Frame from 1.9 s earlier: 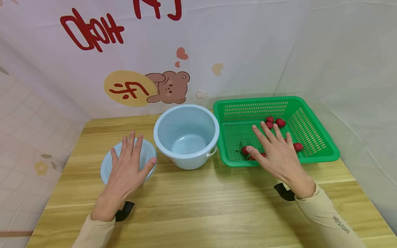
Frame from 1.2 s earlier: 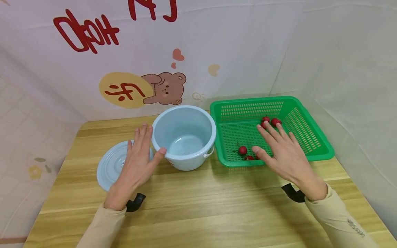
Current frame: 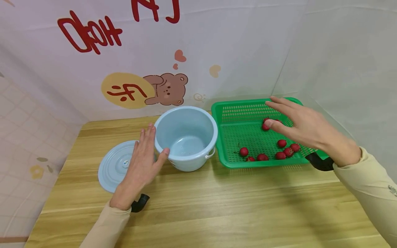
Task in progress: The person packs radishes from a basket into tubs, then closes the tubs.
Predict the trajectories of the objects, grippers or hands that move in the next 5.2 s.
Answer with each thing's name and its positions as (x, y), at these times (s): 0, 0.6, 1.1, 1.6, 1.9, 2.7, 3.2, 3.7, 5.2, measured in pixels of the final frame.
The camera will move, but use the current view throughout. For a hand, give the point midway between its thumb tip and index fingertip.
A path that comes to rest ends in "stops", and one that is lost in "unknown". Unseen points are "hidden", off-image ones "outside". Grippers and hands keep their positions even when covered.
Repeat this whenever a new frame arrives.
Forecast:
small red radish: (244, 152) (244, 152) (244, 152) (244, 152) (244, 152) (242, 152) (241, 149) (240, 139) (209, 133)
right hand: (268, 114) (250, 122) (243, 134) (242, 142) (242, 147) (243, 154) (242, 151) (242, 142) (212, 136)

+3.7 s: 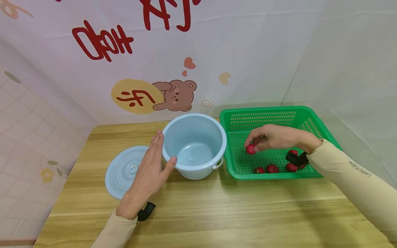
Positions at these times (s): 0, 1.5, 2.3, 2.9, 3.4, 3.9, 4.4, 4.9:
small red radish: (251, 149) (220, 143) (204, 147) (204, 151) (188, 153) stops
right hand: (251, 151) (222, 146) (203, 151) (203, 151) (229, 149) (268, 135) (288, 123) (291, 125)

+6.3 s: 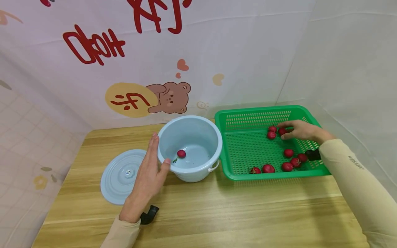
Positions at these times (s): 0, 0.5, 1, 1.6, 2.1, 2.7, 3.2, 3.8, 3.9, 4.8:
large red radish: (282, 132) (280, 132) (281, 120) (265, 119) (233, 126) (200, 137) (193, 145) hidden hidden hidden
right hand: (281, 132) (282, 133) (281, 119) (265, 118) (233, 125) (198, 137) (191, 146) (199, 145) (202, 143) (236, 128)

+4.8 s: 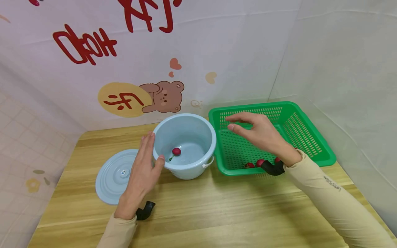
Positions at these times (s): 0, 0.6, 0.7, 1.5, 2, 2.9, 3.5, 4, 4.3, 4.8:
right hand: (228, 124) (248, 115) (253, 112) (266, 112) (263, 121) (263, 131) (260, 133) (259, 133) (258, 131) (258, 126)

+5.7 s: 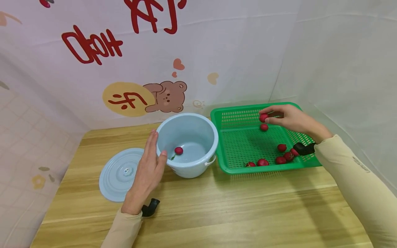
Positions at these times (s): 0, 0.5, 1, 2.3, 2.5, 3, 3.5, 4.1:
red radish: (264, 118) (259, 118) (245, 125) (204, 143) (199, 145) (194, 155) (205, 150) (205, 150)
right hand: (263, 117) (259, 117) (245, 125) (204, 146) (198, 148) (192, 150) (208, 153) (245, 148)

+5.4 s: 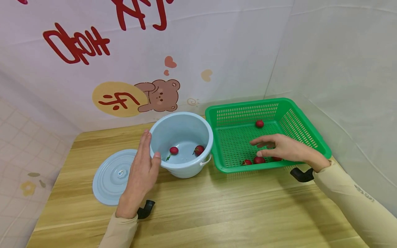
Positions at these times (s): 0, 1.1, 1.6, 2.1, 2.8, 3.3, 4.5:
large red radish: (259, 160) (259, 160) (258, 159) (261, 156) (264, 149) (259, 146) (229, 140)
right hand: (256, 150) (256, 160) (258, 162) (260, 155) (265, 149) (261, 147) (233, 141)

